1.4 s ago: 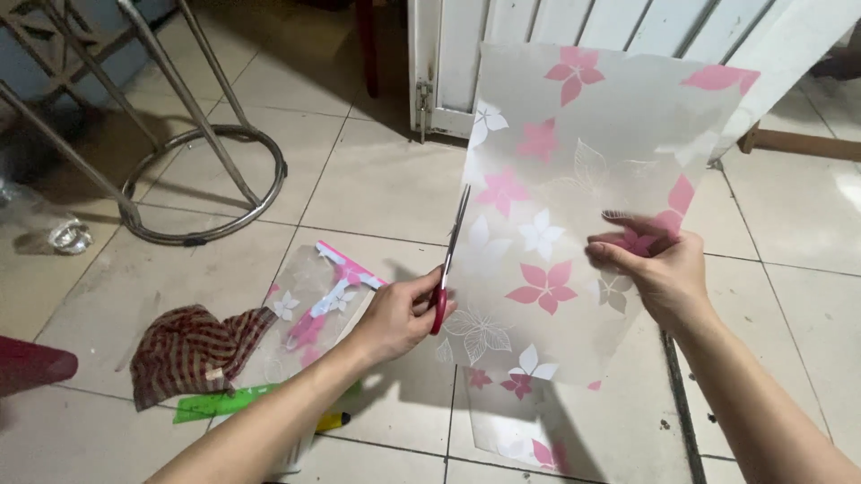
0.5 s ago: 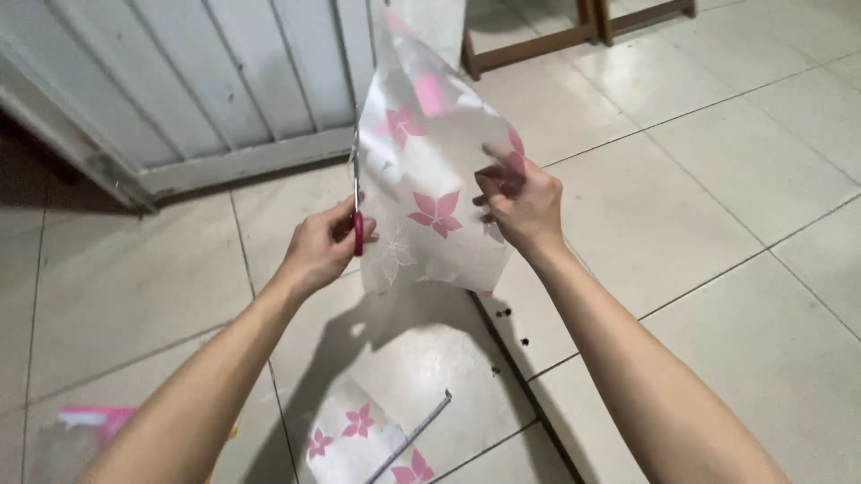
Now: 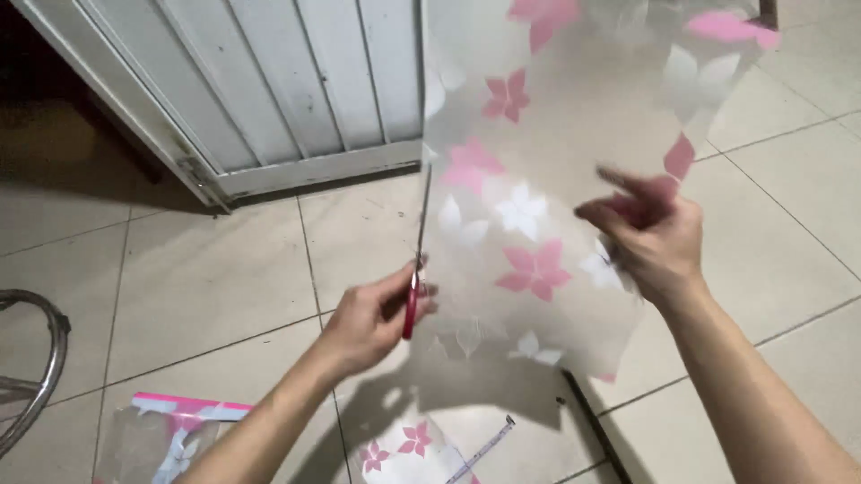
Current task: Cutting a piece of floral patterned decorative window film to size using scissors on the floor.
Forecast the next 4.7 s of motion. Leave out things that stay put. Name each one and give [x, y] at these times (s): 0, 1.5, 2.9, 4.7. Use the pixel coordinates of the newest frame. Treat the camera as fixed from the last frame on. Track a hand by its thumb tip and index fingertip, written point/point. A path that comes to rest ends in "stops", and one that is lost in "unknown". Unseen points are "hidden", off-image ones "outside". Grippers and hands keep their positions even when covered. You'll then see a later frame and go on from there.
red-handled scissors: [417, 266] [483, 348] [477, 358] [476, 353]
floral frosted window film sheet: [552, 195] [637, 245] [646, 243] hidden
left hand: [415, 302]/[427, 260] [491, 396]/[486, 334] stops
right hand: [591, 211]/[604, 170] [701, 274]/[682, 270] [726, 258]/[704, 259] unknown

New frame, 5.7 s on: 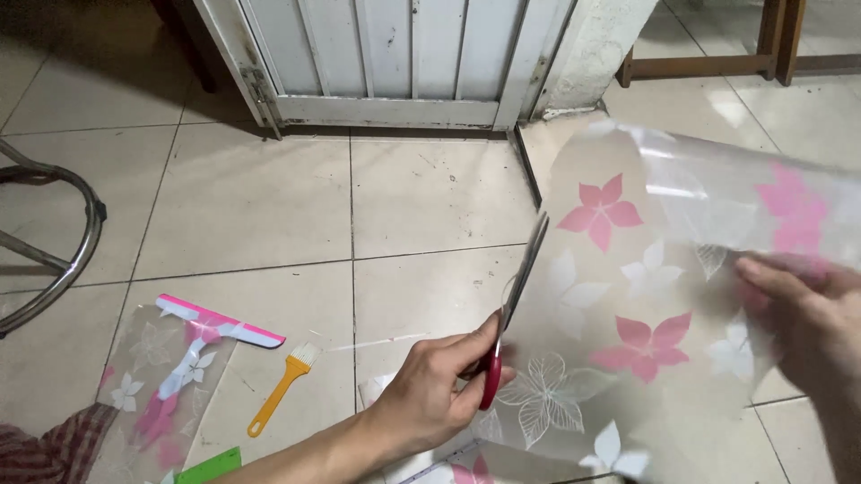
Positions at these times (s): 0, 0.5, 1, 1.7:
red-handled scissors: [502, 329] [515, 341] [511, 348] [500, 337]
floral frosted window film sheet: [652, 282] [677, 258] [700, 235] [695, 220]
left hand: [509, 377]/[512, 319] [510, 395]/[525, 334] [514, 402]/[523, 339] [507, 384]/[510, 325]

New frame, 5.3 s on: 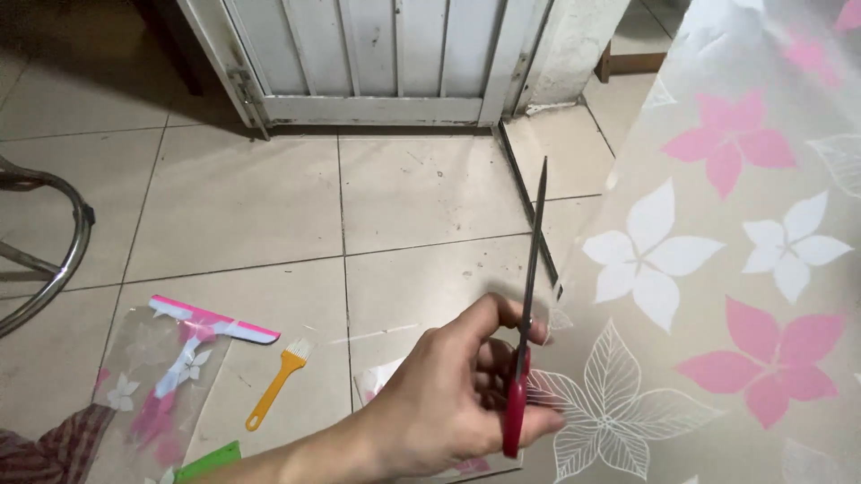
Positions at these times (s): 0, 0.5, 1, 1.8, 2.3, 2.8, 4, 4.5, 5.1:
red-handled scissors: [523, 343] [504, 378] [543, 316] [485, 295] [397, 362] [432, 352] [430, 332] stops
floral frosted window film sheet: [727, 255] [751, 269] [573, 356] [580, 410] [587, 416] [586, 420] [575, 420] stops
left hand: [550, 428]/[539, 342] [534, 448]/[523, 363] [526, 385]/[533, 288] [454, 366]/[484, 314] [336, 437]/[388, 355] [324, 391]/[396, 339] [345, 356]/[418, 335] [340, 358]/[420, 334] [339, 353]/[413, 318]

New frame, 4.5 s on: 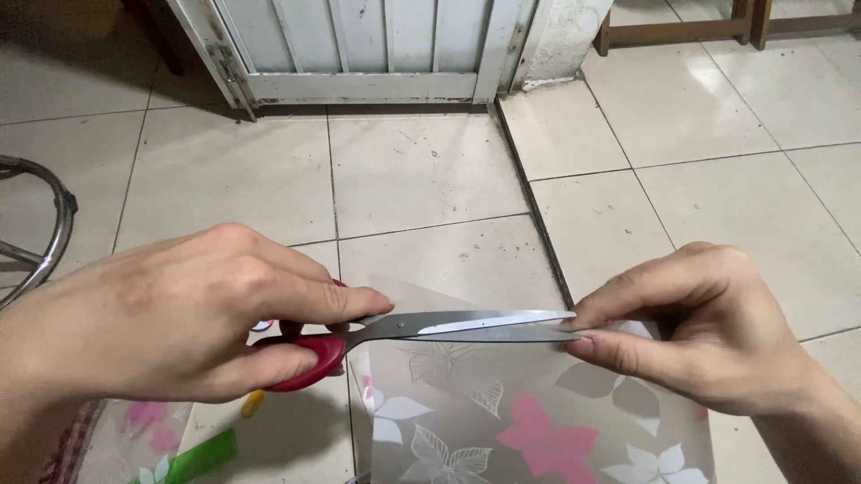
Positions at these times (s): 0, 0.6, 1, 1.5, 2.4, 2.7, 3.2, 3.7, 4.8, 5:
floral frosted window film sheet: [545, 410] [547, 411] [539, 405] [533, 408] [534, 408] [532, 408] [525, 404] stops
left hand: [304, 357]/[390, 328] [303, 352]/[381, 312] [304, 346]/[378, 308] [302, 347]/[382, 305] [298, 356]/[374, 327] [302, 359]/[384, 328] [302, 354]/[385, 320] [304, 353]/[384, 318] stops
right hand: [579, 357]/[572, 338] [602, 370]/[596, 345] [591, 353]/[593, 304] [579, 352]/[582, 281] [577, 348]/[600, 277] [579, 346]/[600, 273] [573, 343]/[595, 273] [576, 342]/[597, 272] [575, 346]/[597, 267] [581, 348]/[601, 262]

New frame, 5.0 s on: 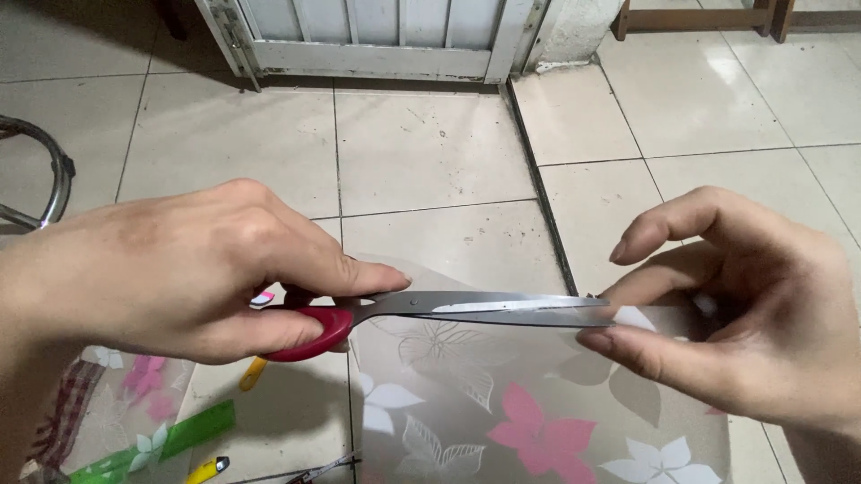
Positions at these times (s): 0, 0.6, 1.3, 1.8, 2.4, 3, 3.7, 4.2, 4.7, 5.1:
floral frosted window film sheet: [541, 395] [539, 393] [537, 391] [537, 389] [534, 389] [530, 387] [525, 382] stops
right hand: [600, 340]/[629, 251] [610, 322]/[637, 251] [610, 320]/[645, 246] [609, 316]/[646, 241] [604, 322]/[642, 250] [598, 326]/[638, 251] [624, 316]/[669, 240] [631, 306]/[673, 233] [618, 310]/[660, 235] [619, 307]/[656, 233]

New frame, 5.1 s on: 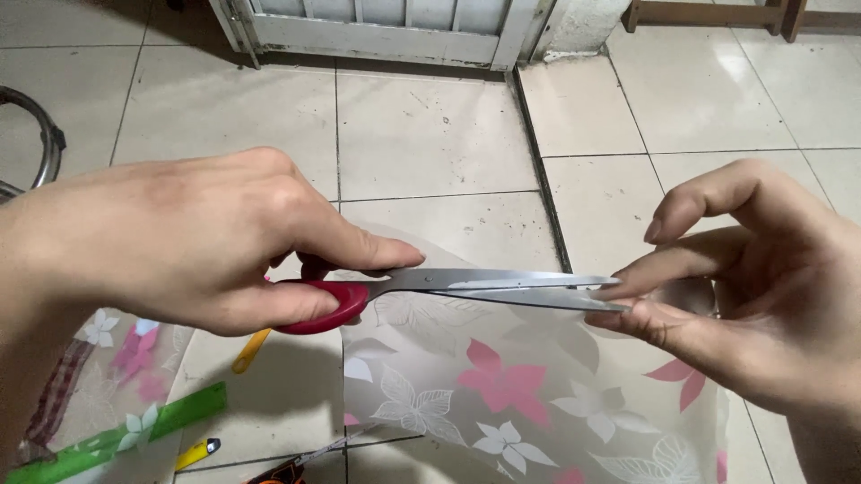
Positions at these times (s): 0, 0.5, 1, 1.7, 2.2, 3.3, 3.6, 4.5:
red-handled scissors: [428, 280] [429, 280] [430, 282] [414, 287] [451, 201] [446, 195] [387, 263] [387, 299]
floral frosted window film sheet: [531, 374] [529, 375] [531, 371] [524, 380] [527, 397] [603, 377] [634, 391] [635, 389]
left hand: [326, 302]/[410, 274] [333, 305]/[413, 281] [327, 302]/[423, 284] [314, 315]/[411, 285] [401, 300]/[435, 232] [408, 313]/[432, 233] [294, 333]/[380, 283] [277, 345]/[354, 293]
right hand: [630, 302]/[673, 228] [624, 301]/[671, 225] [617, 316]/[667, 236] [609, 317]/[663, 238] [642, 307]/[689, 232] [694, 309]/[699, 292] [722, 324]/[717, 324] [727, 314]/[717, 310]

